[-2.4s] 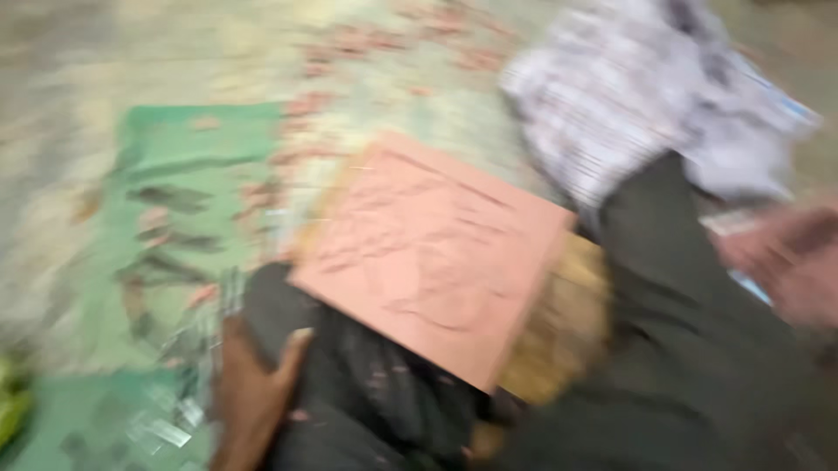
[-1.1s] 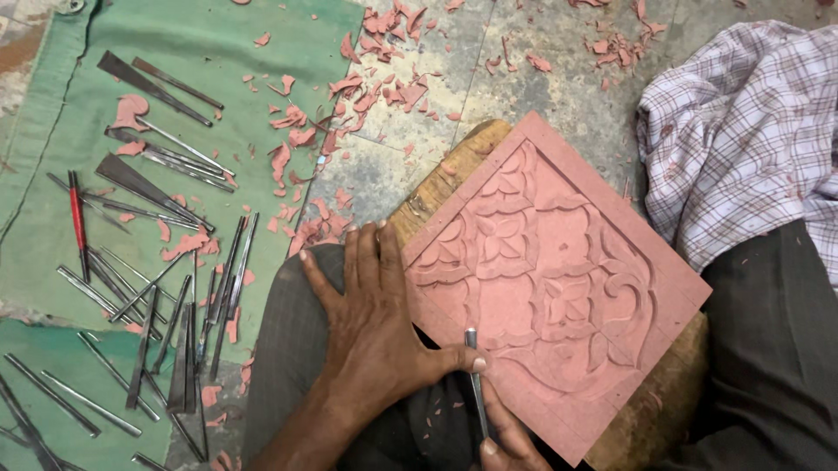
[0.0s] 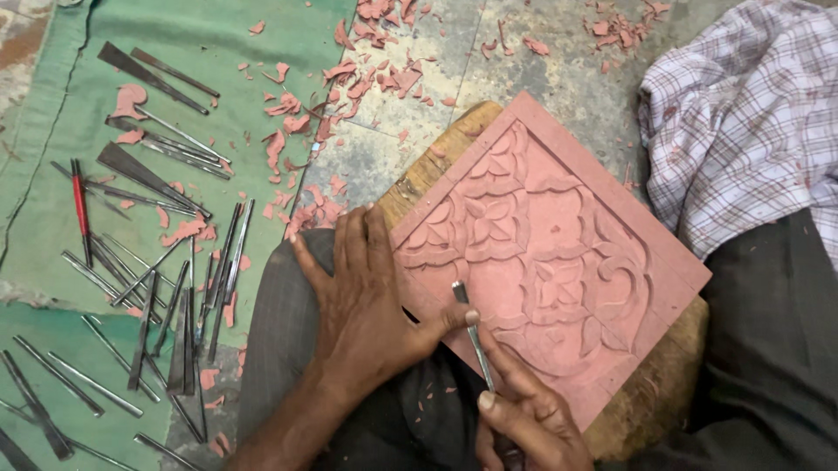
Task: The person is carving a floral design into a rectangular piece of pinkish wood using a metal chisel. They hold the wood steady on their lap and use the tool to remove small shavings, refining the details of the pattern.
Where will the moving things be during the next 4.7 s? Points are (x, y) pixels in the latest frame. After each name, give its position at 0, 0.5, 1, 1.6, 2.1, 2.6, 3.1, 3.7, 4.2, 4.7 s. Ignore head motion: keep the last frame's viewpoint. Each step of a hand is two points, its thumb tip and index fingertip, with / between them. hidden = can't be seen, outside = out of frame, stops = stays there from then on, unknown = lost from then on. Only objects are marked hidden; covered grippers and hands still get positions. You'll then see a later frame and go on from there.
metal chisel with dark handle: (484, 369) (474, 391) (472, 386) (484, 379) (508, 339) (483, 383) (483, 379) (514, 339) (495, 369) (507, 363)
left hand: (477, 322)/(367, 213) (477, 353)/(372, 216) (476, 349)/(372, 216) (480, 330)/(369, 212) (487, 334)/(371, 207) (485, 335)/(375, 208) (481, 327)/(375, 209) (488, 324)/(370, 207) (485, 332)/(369, 211) (485, 313)/(365, 209)
right hand: (493, 409)/(482, 340) (476, 442)/(476, 373) (471, 427)/(475, 368) (491, 423)/(484, 359) (542, 390)/(513, 330) (482, 418)/(486, 359) (475, 413)/(475, 359) (532, 372)/(504, 324) (499, 399)/(498, 350) (519, 399)/(501, 350)

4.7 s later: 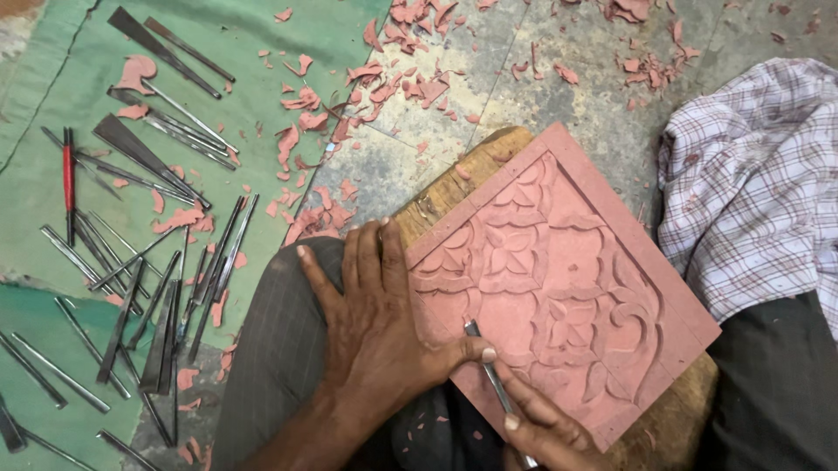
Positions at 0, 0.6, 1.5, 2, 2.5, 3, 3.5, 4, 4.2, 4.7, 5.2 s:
pink carved wooden panel: (550, 298) (559, 293) (563, 301) (566, 316) (549, 321) (556, 320) (560, 318) (549, 317) (559, 314) stops
metal chisel with dark handle: (500, 392) (523, 385) (555, 378) (488, 410) (466, 410) (464, 409) (464, 409) (469, 399) (462, 405) stops
left hand: (494, 351)/(382, 225) (496, 335)/(389, 224) (487, 325)/(390, 226) (458, 315)/(395, 223) (475, 380)/(389, 223) (471, 363)/(392, 224) (474, 357)/(392, 222) (476, 344)/(384, 220) (476, 364)/(386, 222) (469, 359)/(390, 218) (467, 357)/(391, 217)
right hand: (509, 433)/(495, 378) (536, 409)/(504, 366) (565, 413)/(537, 353) (475, 456)/(494, 394) (456, 439)/(475, 387) (451, 446)/(472, 385) (454, 432)/(471, 377) (466, 433)/(472, 372) (448, 446)/(466, 380) (442, 436)/(474, 377) (440, 439)/(471, 381)

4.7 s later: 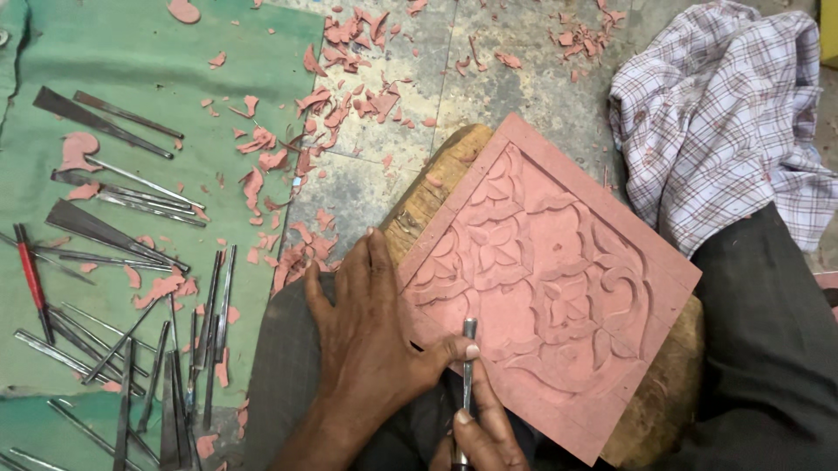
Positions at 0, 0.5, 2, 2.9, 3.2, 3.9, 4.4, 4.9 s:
metal chisel with dark handle: (466, 395) (468, 395) (476, 386) (483, 384) (495, 374) (480, 378) (492, 369) (514, 362)
left hand: (473, 346)/(369, 231) (471, 344)/(370, 230) (482, 346)/(361, 236) (478, 332)/(360, 235) (477, 321)/(360, 235) (476, 337)/(355, 236) (476, 327)/(354, 235) (473, 329)/(354, 236)
right hand: (461, 424)/(478, 362) (460, 427)/(476, 366) (476, 424)/(478, 363) (486, 401)/(481, 352) (505, 395)/(482, 349) (488, 417)/(475, 360) (504, 395)/(483, 351) (526, 390)/(495, 335)

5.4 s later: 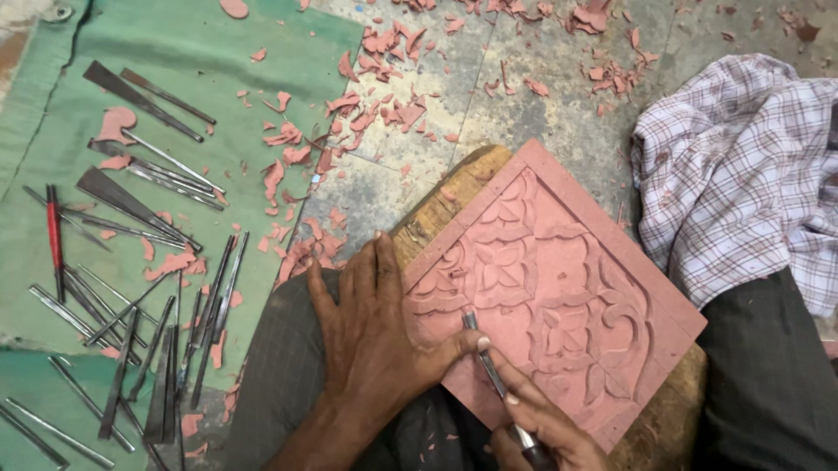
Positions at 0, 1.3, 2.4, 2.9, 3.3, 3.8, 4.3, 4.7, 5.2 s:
pink carved wooden panel: (542, 311) (542, 316) (550, 316) (555, 315) (555, 310) (554, 300) stops
metal chisel with dark handle: (503, 392) (551, 380) (539, 365) (523, 368) (522, 364) (541, 354) (591, 340) (513, 364) (512, 362)
left hand: (485, 343)/(377, 238) (494, 336)/(421, 206) (543, 319)/(446, 184) (549, 320)/(442, 184) (546, 308)/(439, 182) (548, 294)/(443, 176) (537, 328)/(441, 174) (549, 315)/(440, 179) (547, 311)/(440, 181)
right hand: (519, 410)/(487, 363) (559, 406)/(539, 348) (553, 386)/(528, 329) (538, 394)/(515, 342) (539, 384)/(512, 337) (559, 377)/(523, 335) (606, 375)/(573, 317) (527, 398)/(509, 347) (522, 389)/(505, 341)

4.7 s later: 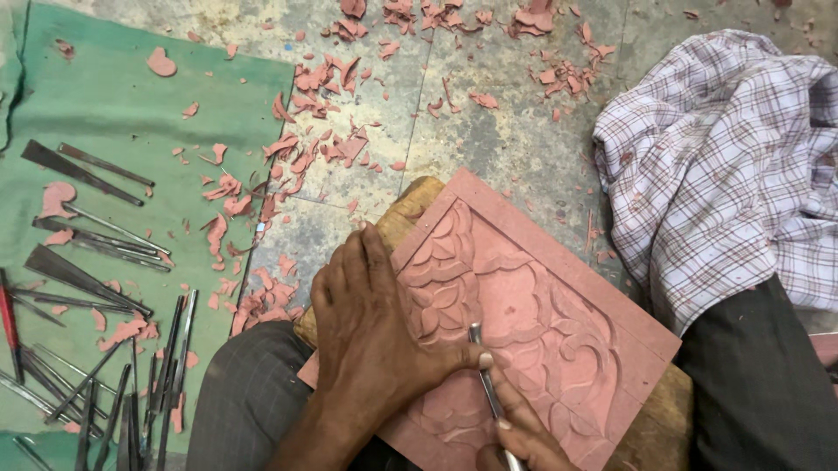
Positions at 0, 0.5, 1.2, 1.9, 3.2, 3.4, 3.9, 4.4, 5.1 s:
pink carved wooden panel: (491, 348) (491, 349) (479, 346) hidden (434, 417) (440, 394) (447, 364) (456, 357) (465, 353)
metal chisel with dark handle: (492, 398) (487, 398) (518, 389) hidden (493, 406) (493, 403) (513, 393) (532, 383) (552, 379)
left hand: (491, 362)/(363, 224) (488, 357)/(364, 225) (483, 334)/(355, 227) (592, 398)/(483, 264) (465, 410)/(279, 276) (464, 382)/(294, 263) (465, 346)/(325, 242) (467, 327)/(331, 241) (462, 313)/(336, 240)
right hand: (505, 437)/(490, 377) (496, 429)/(482, 374) (534, 413)/(498, 368) (538, 365)/(502, 316) (509, 433)/(477, 366) (509, 438)/(482, 369) (531, 418)/(495, 364) (541, 388)/(496, 346) (524, 362)/(482, 331)

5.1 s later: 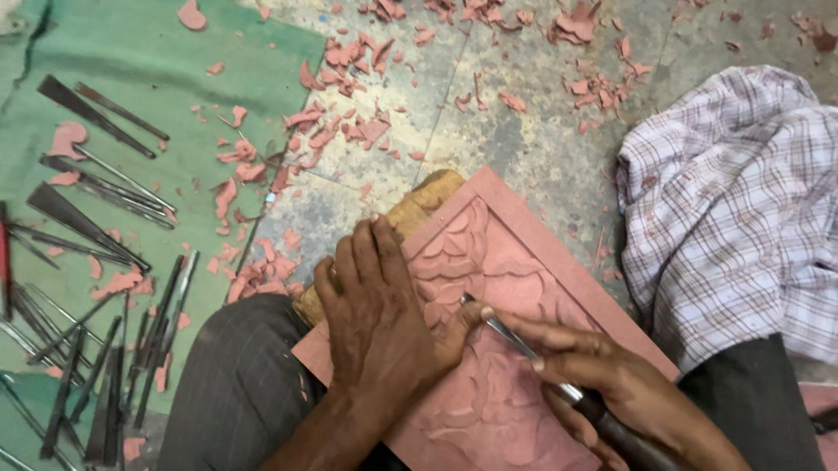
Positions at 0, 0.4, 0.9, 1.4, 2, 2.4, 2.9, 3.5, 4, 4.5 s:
pink carved wooden panel: (487, 351) (486, 354) (497, 357) (492, 352) (509, 359) stops
metal chisel with dark handle: (566, 387) (539, 396) (566, 393) (535, 382) (449, 393) (442, 394) (450, 394) (453, 395) (444, 392) (443, 391)
left hand: (488, 312)/(377, 226) (497, 331)/(379, 225) (492, 316)/(386, 228) (478, 347)/(379, 211) (480, 341)/(386, 198) (475, 342)/(384, 201) (474, 336)/(383, 201) (476, 337)/(386, 201) (472, 336)/(385, 201) (470, 332)/(383, 204)
right hand: (541, 368)/(500, 333) (556, 414)/(521, 376) (545, 374)/(508, 338) (545, 407)/(531, 341) (443, 414)/(463, 351) (438, 417)/(461, 352) (447, 413)/(460, 347) (449, 417)/(470, 350) (434, 416)/(462, 349) (440, 406)/(459, 347)

